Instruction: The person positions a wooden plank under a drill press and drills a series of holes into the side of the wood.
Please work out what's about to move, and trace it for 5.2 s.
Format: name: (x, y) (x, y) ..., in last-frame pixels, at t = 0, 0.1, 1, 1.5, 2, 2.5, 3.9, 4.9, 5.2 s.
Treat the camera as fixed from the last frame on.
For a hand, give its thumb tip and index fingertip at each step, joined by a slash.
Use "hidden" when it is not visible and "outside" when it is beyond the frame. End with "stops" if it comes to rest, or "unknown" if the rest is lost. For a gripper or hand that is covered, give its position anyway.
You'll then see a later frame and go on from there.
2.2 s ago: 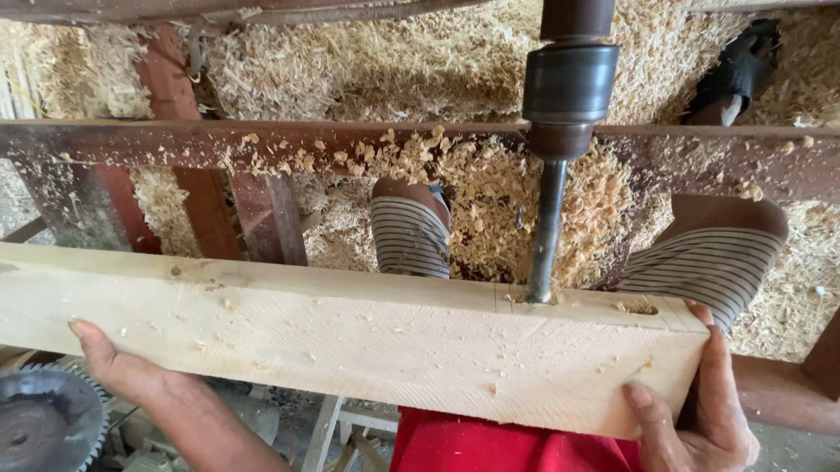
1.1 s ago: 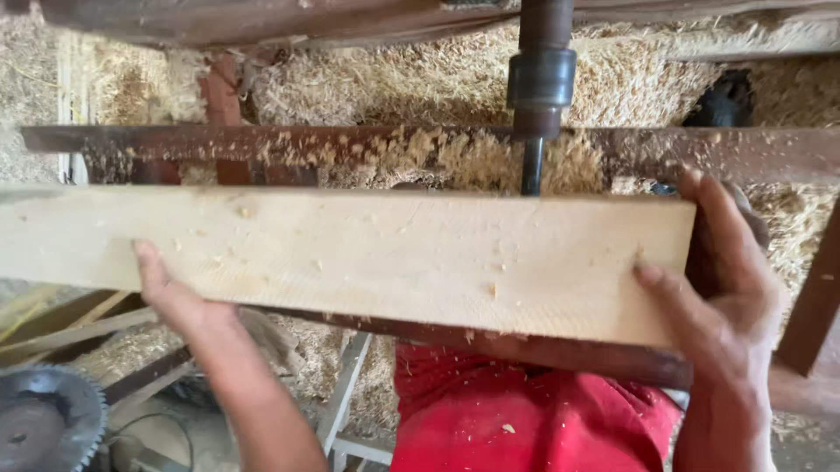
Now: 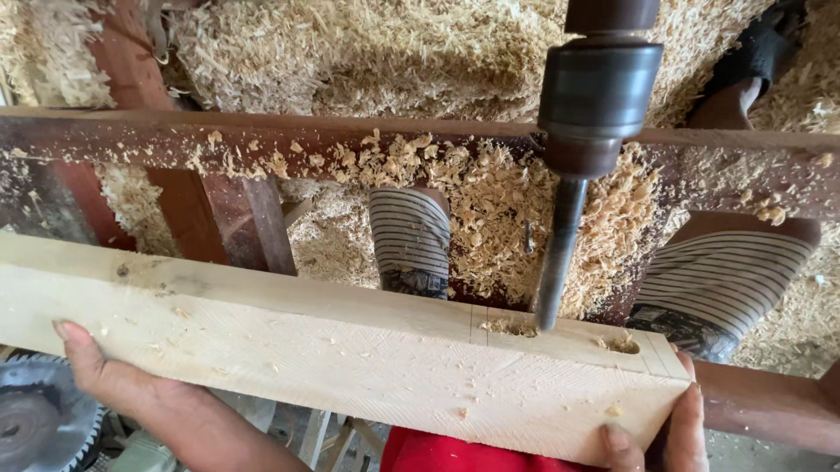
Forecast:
pale wooden plank: (328, 347) (329, 349) (337, 333) (333, 312) (292, 307) (306, 375) (302, 336) (306, 363) (308, 348)
left hand: (62, 331)/(68, 286) (58, 336)/(70, 284) (67, 323)/(80, 265) (43, 299)/(66, 235) (26, 290)/(46, 229) (67, 362)/(84, 311) (42, 314)/(63, 261) (56, 360)/(66, 304) (45, 341)/(54, 278)
right hand: (627, 420)/(708, 375) (613, 421)/(680, 363) (624, 396)/(673, 341) (667, 363)/(679, 319) (686, 337)/(803, 244) (650, 426)/(699, 374) (713, 399)/(807, 307) (620, 424)/(670, 382) (622, 421)/(670, 372)

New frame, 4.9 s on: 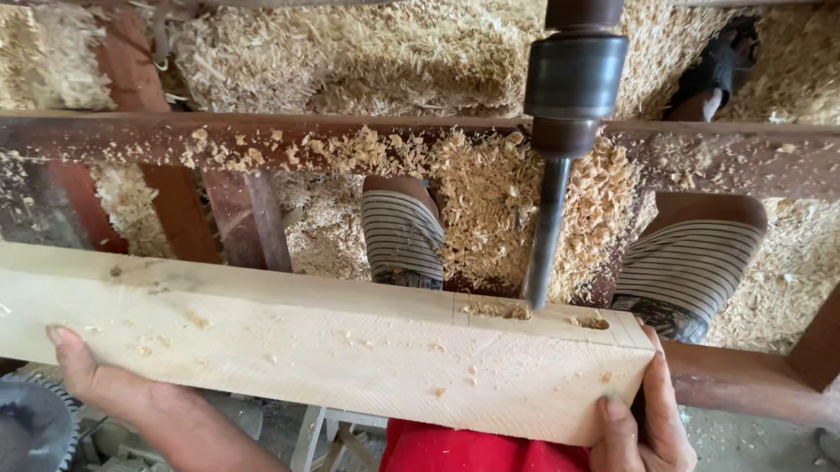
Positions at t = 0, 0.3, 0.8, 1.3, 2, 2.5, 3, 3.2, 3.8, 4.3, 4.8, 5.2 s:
pale wooden plank: (315, 344) (318, 326) (321, 315) (315, 315) (309, 274) (296, 323) (312, 342) (310, 339) (308, 313) (304, 313) (297, 358) (302, 336)
left hand: (65, 346)/(71, 295) (63, 318)/(66, 264) (115, 313)/(69, 293) (44, 299)/(111, 264) (35, 300)/(49, 240) (38, 326)/(58, 273) (60, 347)/(73, 303) (53, 350)/(71, 305) (44, 322)/(63, 277) (33, 316)/(41, 262) (44, 343)/(61, 295) (51, 330)/(55, 276)
right hand: (615, 395)/(657, 352) (616, 392)/(657, 344) (607, 375)/(640, 328) (638, 363)/(659, 322) (667, 323)/(730, 272) (636, 339)/(669, 282) (604, 385)/(661, 337) (605, 375)/(665, 325) (628, 347)/(691, 296) (654, 327)/(719, 239) (607, 390)/(640, 334) (595, 401)/(631, 354)

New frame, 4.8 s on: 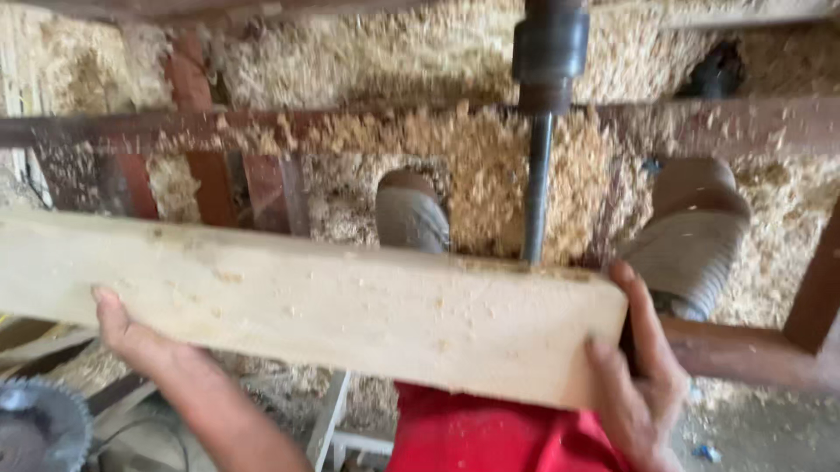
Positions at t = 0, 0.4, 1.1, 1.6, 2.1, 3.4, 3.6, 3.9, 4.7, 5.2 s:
pale wooden plank: (315, 305) (320, 282) (318, 286) (320, 267) (313, 238) (307, 297) (312, 294) (308, 277) (297, 239) (290, 303)
left hand: (96, 294)/(111, 260) (113, 258)/(116, 225) (103, 269)/(161, 246) (111, 242)/(150, 229) (107, 226)/(145, 210) (100, 307)/(113, 273) (99, 300)/(112, 267) (98, 295)/(108, 265) (73, 254)/(90, 216) (81, 302)/(98, 266)
right hand: (601, 333)/(628, 276) (595, 360)/(630, 318) (598, 347)/(626, 303) (602, 324)/(635, 285) (608, 279)/(629, 244) (582, 338)/(626, 281) (581, 330)/(632, 281) (585, 316)/(638, 268) (599, 237)/(685, 157) (579, 334)/(620, 276)

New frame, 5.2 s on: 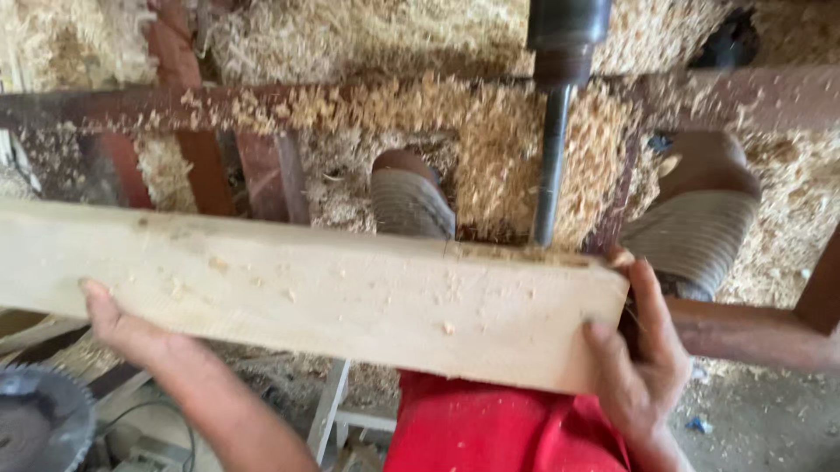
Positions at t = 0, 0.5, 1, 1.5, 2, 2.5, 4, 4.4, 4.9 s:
pale wooden plank: (302, 292) (319, 261) (317, 247) (325, 232) (313, 265) (310, 264) (310, 249) (312, 258) (306, 252)
left hand: (85, 290)/(100, 254) (129, 247)/(128, 216) (166, 224)/(126, 211) (122, 213)/(124, 178) (95, 249)/(105, 210) (88, 259)/(101, 224) (127, 237)/(114, 220) (115, 253)/(124, 227) (94, 248)/(146, 223)
right hand: (598, 325)/(643, 268) (582, 337)/(627, 288) (580, 336)/(626, 291) (605, 316)/(653, 269) (584, 345)/(629, 294) (588, 333)/(630, 287) (581, 324)/(621, 284) (582, 323)/(621, 283) (583, 302)/(621, 263)

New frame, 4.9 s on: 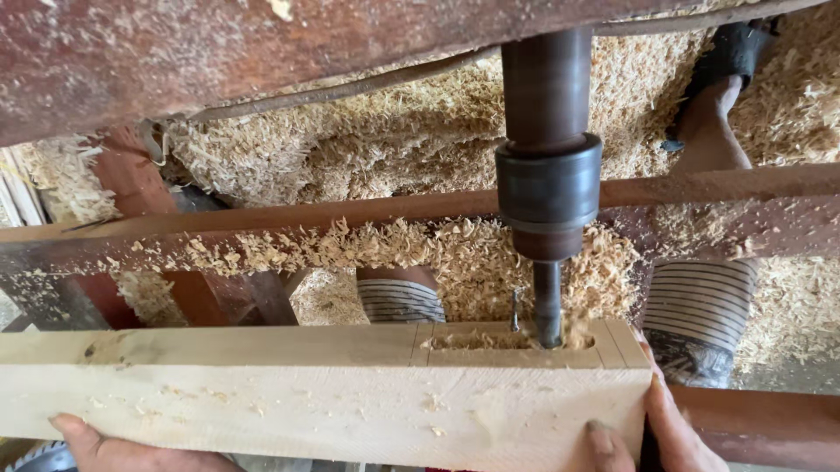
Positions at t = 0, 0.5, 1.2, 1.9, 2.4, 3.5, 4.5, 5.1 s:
pale wooden plank: (295, 393) (262, 365) (293, 436) (296, 423) (284, 386) (304, 425) (296, 426) (286, 410)
left hand: (80, 421)/(134, 360) (20, 417)/(33, 337) (82, 454)/(91, 400) (72, 454)/(82, 388) (25, 415)/(37, 340) (52, 427)/(52, 363) (82, 453)/(99, 397) (62, 434)/(76, 383)
right hand: (603, 412)/(643, 353) (593, 392)/(654, 320) (616, 459)/(649, 392) (603, 439)/(655, 364) (616, 400)/(671, 313) (604, 458)/(660, 390) (618, 442)/(651, 374) (619, 431)/(653, 368)

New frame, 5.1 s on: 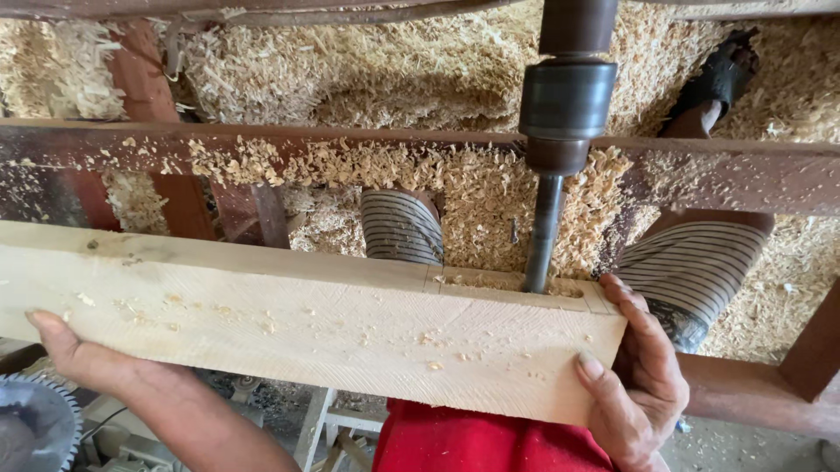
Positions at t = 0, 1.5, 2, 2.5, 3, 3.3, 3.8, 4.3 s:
pale wooden plank: (282, 317) (256, 288) (259, 322) (314, 330) (332, 321) (286, 313) (223, 327) (266, 344)
left hand: (40, 319)/(56, 278) (28, 304)/(34, 239) (30, 320)/(45, 278) (91, 347)/(107, 302) (90, 347)/(109, 304) (33, 314)/(61, 273) outside/(18, 251) (81, 334)/(99, 304)
right hand: (590, 364)/(629, 305) (585, 308)/(642, 252) (592, 368)/(617, 358) (685, 366)/(705, 363) (703, 352)/(720, 313) (625, 321)/(646, 299) (580, 338)/(610, 328) (688, 338)/(708, 340)

